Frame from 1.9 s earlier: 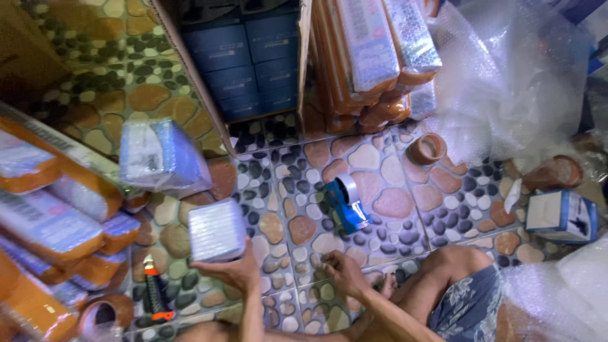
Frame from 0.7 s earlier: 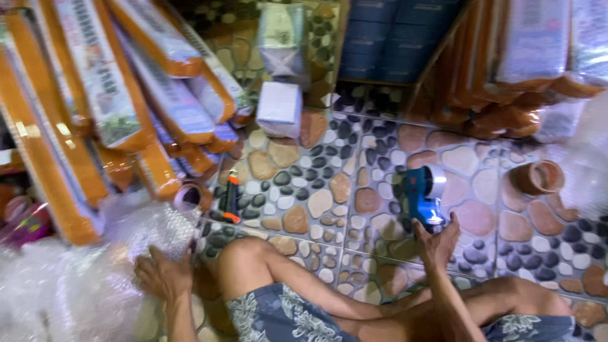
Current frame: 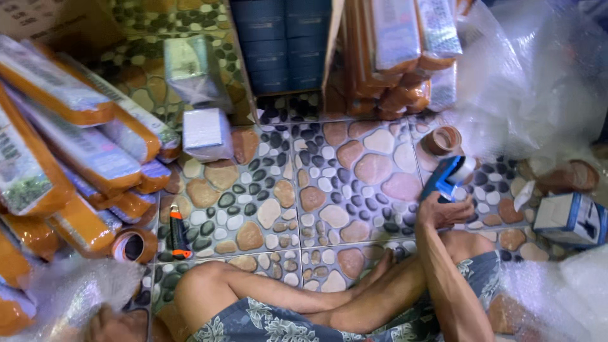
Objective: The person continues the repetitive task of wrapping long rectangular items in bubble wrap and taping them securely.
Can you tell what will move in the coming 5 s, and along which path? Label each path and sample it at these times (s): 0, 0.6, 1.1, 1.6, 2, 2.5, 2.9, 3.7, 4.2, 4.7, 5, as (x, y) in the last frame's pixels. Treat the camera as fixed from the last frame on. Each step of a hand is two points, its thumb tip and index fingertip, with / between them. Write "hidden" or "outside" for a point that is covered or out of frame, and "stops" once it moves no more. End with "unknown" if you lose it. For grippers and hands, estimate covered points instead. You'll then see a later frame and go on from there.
bubble wrap sheet: (84, 290) (306, 241) (306, 197) (312, 191) (309, 181) (307, 196) (307, 201) (297, 193) (301, 171) (298, 169) (297, 179)
small blue and white product box: hidden hidden hidden hidden hidden (296, 31) (306, 196) (309, 200) stops
left hand: (127, 298)/(104, 296) (275, 270)/(283, 253) (259, 164)/(255, 161) (314, 205)/(297, 180) (318, 212)/(302, 185) (315, 214)/(298, 189) (329, 308)/(324, 274) (300, 270)/(300, 275) (317, 223)/(312, 209) (318, 223)/(326, 199) (321, 224)/(324, 201)
right hand: (438, 199)/(470, 198) (330, 253)/(320, 229) (339, 221)/(344, 223) (324, 169)/(333, 146) (290, 31)/outside (307, 70)/(302, 8) (314, 223)/(298, 173) (309, 272)/(314, 238) (316, 194)/(320, 191) (302, 157)/(301, 126) (306, 163)/(309, 157)

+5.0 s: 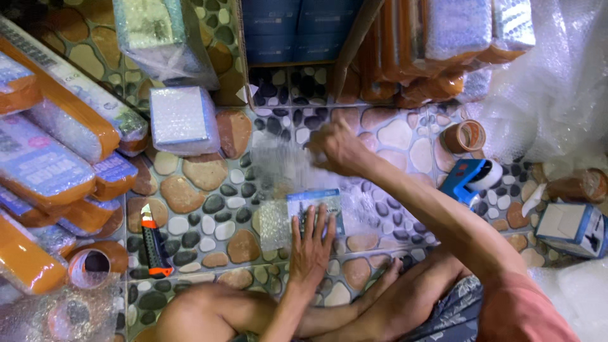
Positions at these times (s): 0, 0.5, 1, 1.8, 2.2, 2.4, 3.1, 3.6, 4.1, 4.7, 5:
blue tape dispenser: (469, 181) (469, 181) (469, 190) (370, 175) (369, 180) stops
bubble wrap sheet: (304, 195) (319, 213) (326, 223) (324, 223) (325, 224) (327, 220) (319, 218) (309, 223) (317, 228) stops
small blue and white product box: (315, 213) (320, 212) (324, 220) (320, 222) (320, 225) (322, 220) (321, 217) (308, 227) (315, 231) stops
left hand: (326, 243)/(333, 219) (325, 240)/(334, 225) (333, 251)/(326, 237) (333, 252)/(326, 248) (334, 253)/(326, 250) (334, 253)/(328, 250) (342, 203)/(312, 184) (308, 248)/(279, 237) (336, 266)/(321, 239) (338, 262)/(321, 245) (340, 260)/(324, 248)
right hand: (311, 168)/(315, 160) (339, 241)/(329, 228) (463, 188)/(488, 204) (378, 201)/(387, 197) (385, 215)/(387, 216) (371, 229)/(375, 228) (352, 229)/(337, 235) (329, 255)/(328, 232) (321, 245)/(335, 200) (378, 202)/(378, 198) (386, 202)/(384, 201)

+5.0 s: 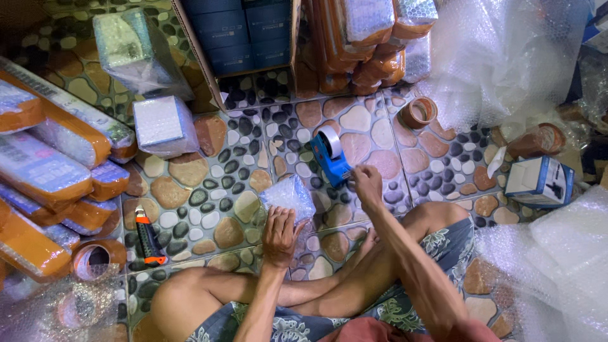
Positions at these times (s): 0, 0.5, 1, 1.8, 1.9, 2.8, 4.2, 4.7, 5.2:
left hand: (310, 224)/(294, 215) (300, 220)/(294, 220) (302, 208)/(297, 189) (282, 217)/(262, 198) (283, 218)/(262, 198) (304, 192)/(275, 182) (304, 231)/(294, 209) (309, 233)/(294, 209) (307, 225)/(288, 212)
right hand: (351, 174)/(350, 174) (303, 209)/(306, 211) (306, 209)/(314, 201) (317, 203)/(316, 194) (334, 181)/(333, 183) (342, 203)/(338, 208) (291, 191)/(282, 155) (289, 216)/(289, 211) (348, 171)/(348, 169)

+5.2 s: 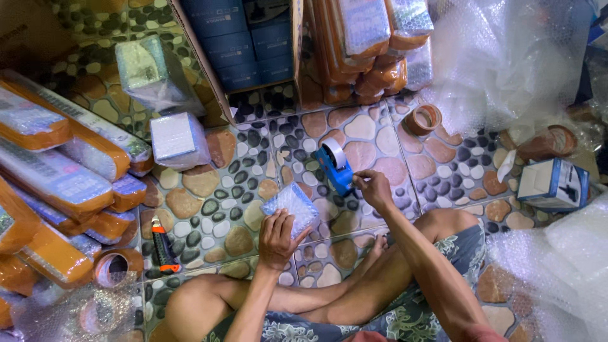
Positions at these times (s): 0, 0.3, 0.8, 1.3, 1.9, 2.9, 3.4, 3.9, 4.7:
blue tape dispenser: (335, 166) (335, 166) (335, 166) (335, 166) (335, 166) (335, 166) (335, 166) (383, 157) (398, 151)
bubble wrap sheet: (291, 210) (291, 209) (284, 204) (293, 207) (219, 173) (154, 123) stops
small blue and white product box: (291, 210) (291, 209) (283, 204) (293, 207) (219, 172) (151, 121) stops
bubble wrap sheet: (90, 312) (90, 312) (90, 312) (90, 312) (90, 312) outside (167, 309) (301, 245) (285, 200)
left hand: (312, 231)/(292, 219) (312, 231)/(294, 221) (310, 233)/(297, 222) (318, 229)/(296, 216) (205, 176)/(200, 183) outside unknown
right hand: (352, 178)/(352, 176) (362, 185)/(363, 192) (288, 208)/(299, 208) (295, 211)/(313, 193) (320, 217)/(322, 214) (319, 228)/(319, 225) (307, 198)/(314, 173) (357, 164)/(366, 153) (335, 240)/(339, 209)

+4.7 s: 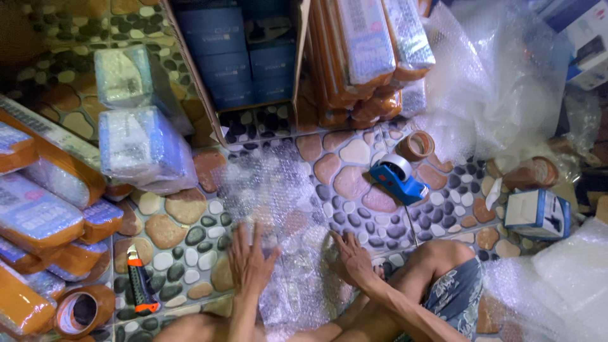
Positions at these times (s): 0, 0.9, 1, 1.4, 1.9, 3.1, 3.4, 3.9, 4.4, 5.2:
bubble wrap sheet: (280, 228) (284, 211) (279, 214) (271, 224) (273, 222) (279, 233) (265, 211) (268, 200) (262, 230) (279, 232)
small blue and white product box: (270, 46) (222, 21) (221, 21) (254, 121) (275, 204) (281, 234) (281, 234) (275, 229) stops
left hand: (278, 251)/(253, 226) (280, 280)/(250, 253) (266, 280)/(252, 251) (259, 277)/(227, 266) (260, 288)/(228, 268) (259, 301)/(246, 287) (268, 271)/(261, 263) (288, 264)/(287, 223) (293, 264)/(286, 230) (289, 258)/(288, 233)
right hand: (330, 268)/(335, 236) (209, 53)/(231, 27) (203, 49)/(228, 10) (263, 165)/(272, 103) (292, 231)/(277, 183) (312, 295)/(309, 286) (282, 223)/(285, 214) (271, 182)/(265, 169) (290, 219)/(280, 207) (330, 221)/(325, 223)

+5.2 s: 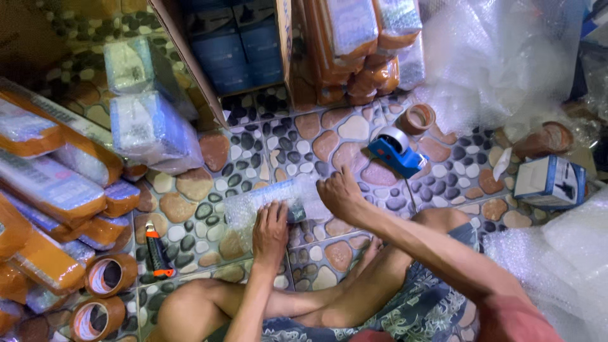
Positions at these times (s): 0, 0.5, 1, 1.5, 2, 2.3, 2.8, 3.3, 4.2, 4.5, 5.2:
blue tape dispenser: (396, 153) (396, 153) (396, 153) (340, 161) (328, 164) stops
bubble wrap sheet: (275, 204) (278, 206) (275, 206) (274, 210) (271, 211) (271, 213) (270, 210) (281, 192) (271, 217) (274, 225) (285, 226)
small blue and white product box: (277, 204) (278, 207) (277, 205) (277, 209) (272, 211) (273, 211) (269, 210) (280, 201) (271, 221) (274, 229) (284, 226)
left hand: (290, 232)/(287, 208) (295, 231)/(285, 212) (297, 228)/(281, 210) (294, 229)/(281, 218) (292, 229)/(282, 222) (292, 228)/(283, 224) (292, 225)/(281, 224) (279, 205)/(255, 206) (297, 258)/(286, 235) (304, 251)/(287, 238) (307, 246)/(289, 236)
right hand: (324, 194)/(320, 196) (465, 294)/(474, 306) (426, 152)/(432, 135) (347, 188)/(360, 171) (354, 177)/(354, 179) (345, 206)/(350, 208) (294, 217)/(313, 220) (291, 212)/(297, 210) (289, 249)/(285, 212) (273, 224)/(269, 213) (348, 176)/(349, 176)

